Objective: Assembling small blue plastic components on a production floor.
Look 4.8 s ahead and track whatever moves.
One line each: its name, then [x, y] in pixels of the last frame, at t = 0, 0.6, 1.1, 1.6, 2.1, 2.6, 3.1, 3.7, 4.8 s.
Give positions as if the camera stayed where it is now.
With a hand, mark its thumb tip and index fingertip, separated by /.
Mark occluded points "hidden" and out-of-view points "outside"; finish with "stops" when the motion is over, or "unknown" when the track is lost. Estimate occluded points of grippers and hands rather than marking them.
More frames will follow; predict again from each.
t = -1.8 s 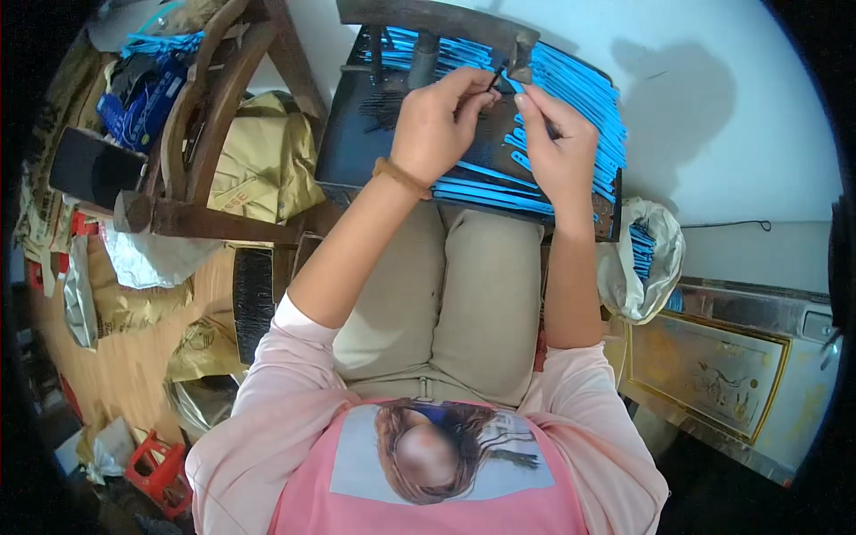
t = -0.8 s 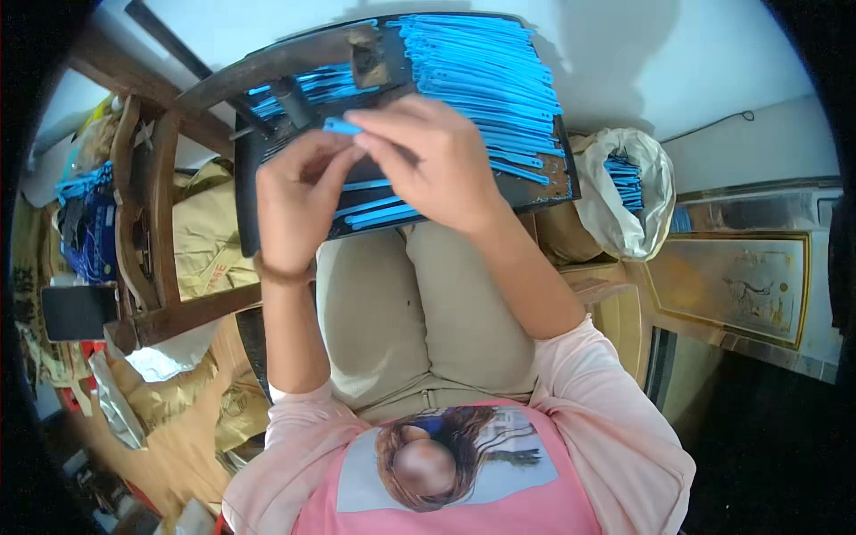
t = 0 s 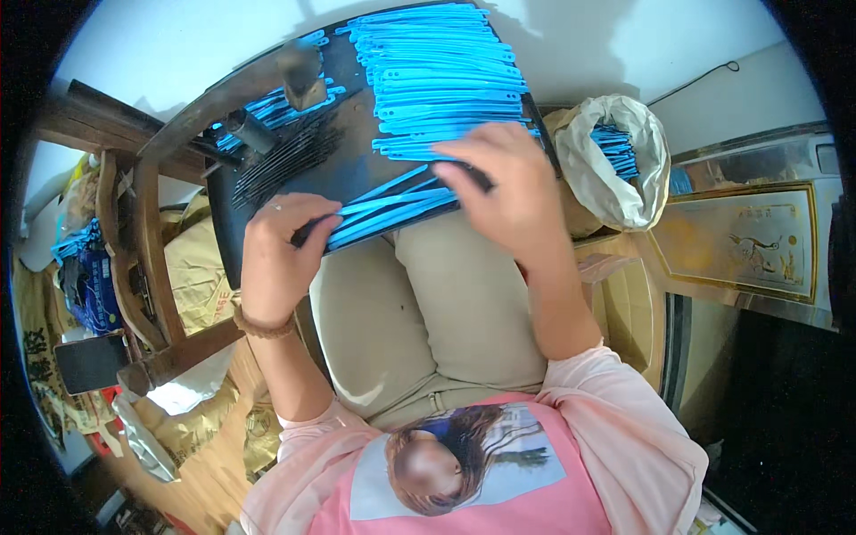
blue plastic strip: [421, 156] [460, 158] [477, 158] [552, 129] [425, 133] [350, 122] [331, 105] [335, 99] [314, 162]
thin black rod: hidden hidden hidden [300, 174] [277, 112] [304, 111] [318, 105] [322, 100] hidden
left hand: [329, 220]/[328, 203] [302, 197]/[302, 175] [289, 192]/[293, 173] [288, 195]/[293, 178] [290, 132]/[282, 118] [307, 121]/[300, 115] [319, 117]/[311, 113] [322, 114]/[314, 109] [309, 182]/[297, 174]
right hand: [441, 176]/[437, 158] [503, 171]/[506, 163] [518, 165]/[521, 156] [565, 121]/[552, 105] [422, 145]/[414, 117] [352, 134]/[347, 114] [331, 116]/[335, 105] [331, 110]/[337, 105] [299, 175]/[309, 161]

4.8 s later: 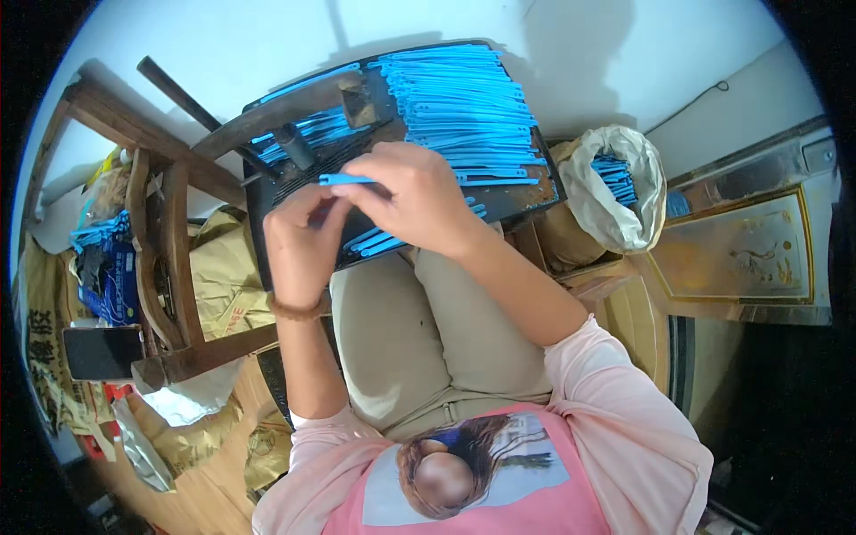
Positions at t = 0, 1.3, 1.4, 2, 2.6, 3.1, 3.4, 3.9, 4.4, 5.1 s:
blue plastic strip: [356, 179] [412, 213] [412, 212] [401, 206] [401, 206] [401, 206] [401, 206] hidden hidden hidden
blue plastic strip: hidden [479, 179] [479, 179] [487, 182] [499, 176] [555, 159] [443, 164] [405, 192] hidden hidden
left hand: [346, 198]/[336, 191] [354, 232]/[367, 218] [357, 231]/[371, 217] [326, 200]/[329, 179] [329, 196]/[335, 182] [325, 193]/[325, 184] [322, 191]/[319, 183] [323, 186]/[320, 177] [347, 192]/[340, 171] [357, 155]/[343, 149]
right hand: [342, 189]/[351, 178] [517, 186]/[515, 173] [518, 186]/[516, 173] [524, 190]/[522, 177] [521, 184]/[522, 173] [568, 137]/[559, 127] [442, 167]/[436, 154] [401, 202]/[402, 192] [383, 166]/[382, 148] [315, 202]/[328, 182]

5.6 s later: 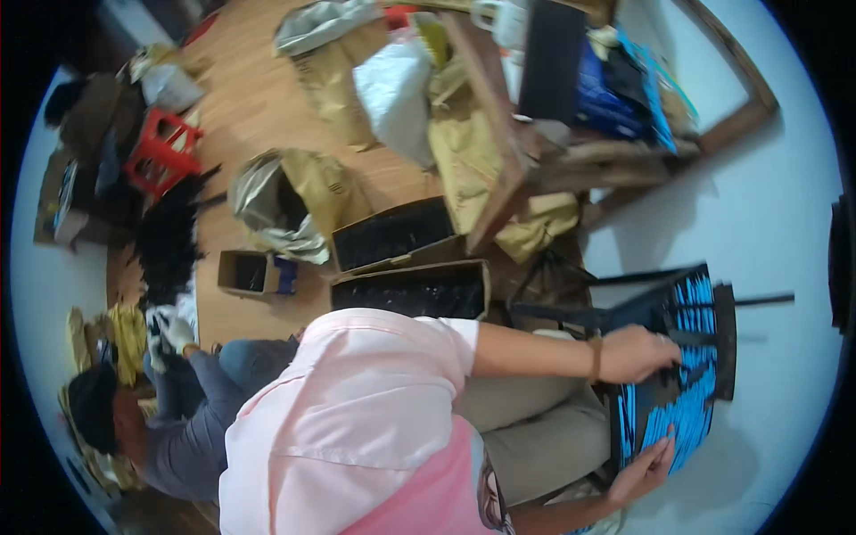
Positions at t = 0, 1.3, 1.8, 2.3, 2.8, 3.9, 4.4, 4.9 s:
blue plastic strip: hidden [664, 423] [687, 399] [683, 422] [685, 423] [676, 408] [643, 467] [636, 464]
blue plastic strip: hidden hidden hidden hidden hidden [657, 471] [657, 471] [649, 440]
thin black rod: hidden [694, 353] [688, 378] [690, 384] [689, 383] hidden hidden hidden
left hand: [660, 367]/[673, 360] [684, 358]/[689, 356] [679, 380]/[684, 377] [684, 385]/[688, 385] [682, 385]/[687, 385] [645, 391]/[650, 390] [645, 354]/[656, 357] [647, 357]/[656, 363]
right hand: [666, 443]/[669, 432] [659, 430]/[667, 422] [684, 402]/[687, 396] [689, 403]/[691, 397] [693, 404]/[691, 400] [676, 400]/[680, 406] [642, 449]/[652, 449] [637, 446]/[641, 442]

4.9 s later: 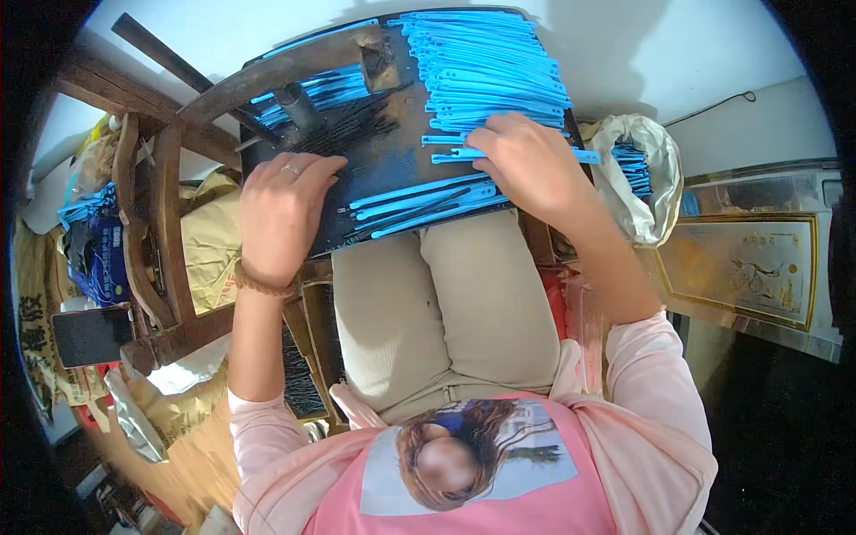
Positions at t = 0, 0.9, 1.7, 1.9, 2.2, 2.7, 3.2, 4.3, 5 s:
blue plastic strip: [522, 155] [457, 144] [445, 129] [449, 126] [449, 119] [453, 117] [450, 117] [449, 115] [406, 187]
blue plastic strip: [465, 158] [409, 118] [392, 104] [395, 102] [396, 98] [399, 97] [399, 95] [400, 97] [383, 185]
thin black rod: hidden [350, 108] [361, 93] [366, 93] [371, 91] [368, 88] [367, 90] [368, 89] hidden
left hand: [329, 178]/[338, 160] [353, 122]/[348, 111] [364, 115]/[359, 106] [368, 112]/[363, 103] [371, 109]/[368, 100] [371, 109]/[370, 98] [370, 110]/[367, 101] [368, 106]/[366, 99] [341, 184]/[333, 183]
right hand: [489, 156]/[484, 149] [432, 145]/[415, 112] [413, 128]/[399, 96] [416, 128]/[403, 93] [414, 121]/[402, 88] [423, 121]/[403, 91] [418, 121]/[403, 92] [416, 117]/[404, 87] [410, 191]/[387, 176]

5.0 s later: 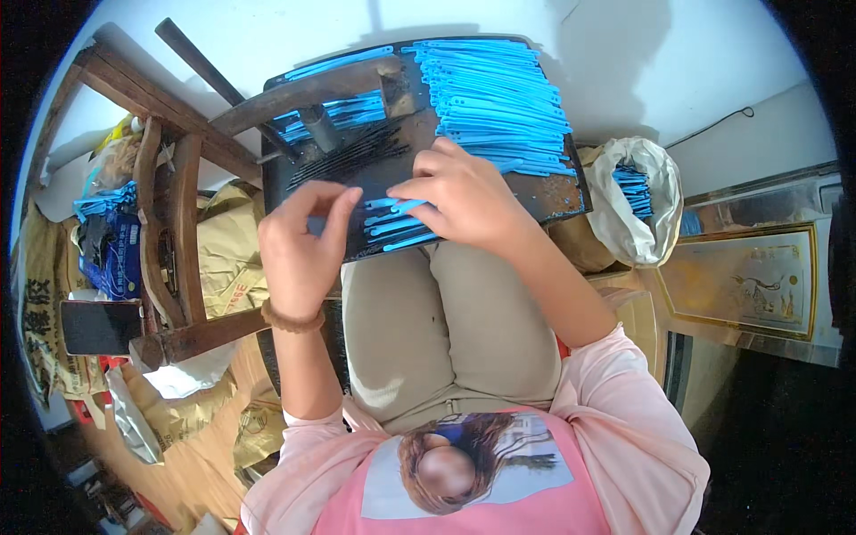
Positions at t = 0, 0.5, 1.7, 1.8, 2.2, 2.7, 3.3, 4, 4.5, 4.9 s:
blue plastic strip: [415, 206] [432, 182] [518, 172] [512, 169] [508, 169] [496, 165] [491, 163] [462, 155] [460, 196] [454, 215]
blue plastic strip: [393, 203] [422, 208] [429, 203] [429, 203] [429, 203] [429, 203] [429, 203] [429, 203] hidden hidden
blue plastic strip: hidden hidden [468, 164] [468, 164] [459, 165] [450, 169] [446, 167] [429, 138] [422, 175] [416, 196]
thin black rod: hidden hidden [377, 150] [374, 150] [322, 160] [415, 158] [356, 163] [345, 153] [352, 139] [352, 135]
left hand: [354, 201]/[347, 200] [387, 217]/[386, 207] [348, 175]/[354, 159] [343, 178]/[349, 162] [322, 181]/[319, 166] [391, 169]/[394, 163] [352, 178]/[348, 167] [349, 173]/[341, 156] [351, 171]/[342, 147] [356, 168]/[346, 150]
right hand: [418, 211]/[397, 195] [416, 201]/[425, 174] [493, 171]/[489, 154] [495, 171]/[489, 154] [477, 173]/[473, 156] [461, 171]/[465, 165] [457, 169]/[456, 154] [451, 158]/[425, 131] [432, 190]/[419, 160] [430, 207]/[416, 180]

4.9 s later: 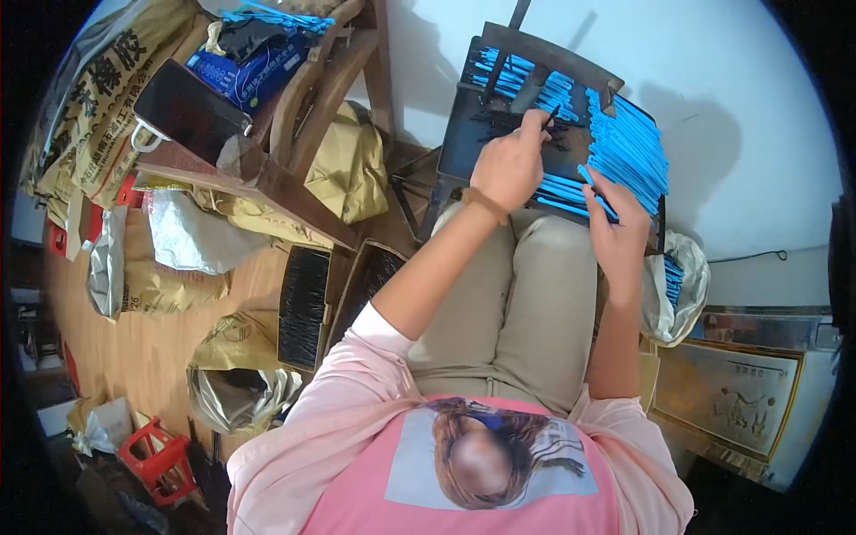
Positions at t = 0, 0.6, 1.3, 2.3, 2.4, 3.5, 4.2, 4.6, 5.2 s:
blue plastic strip: [603, 205] [578, 261] [598, 289] [569, 378] [570, 382] [527, 339] [520, 319] [519, 309] [596, 294]
blue plastic strip: [588, 178] [552, 239] [582, 252] [547, 363] [547, 367] [505, 307] [499, 285] [497, 278] [585, 278]
right hand: [588, 192]/[591, 169] [555, 258]/[547, 226] [566, 262]/[588, 265] [549, 377]/[554, 370] [546, 382]/[551, 374] [499, 329]/[509, 320] [494, 303]/[506, 298] [500, 294]/[505, 293] [562, 298]/[559, 295]

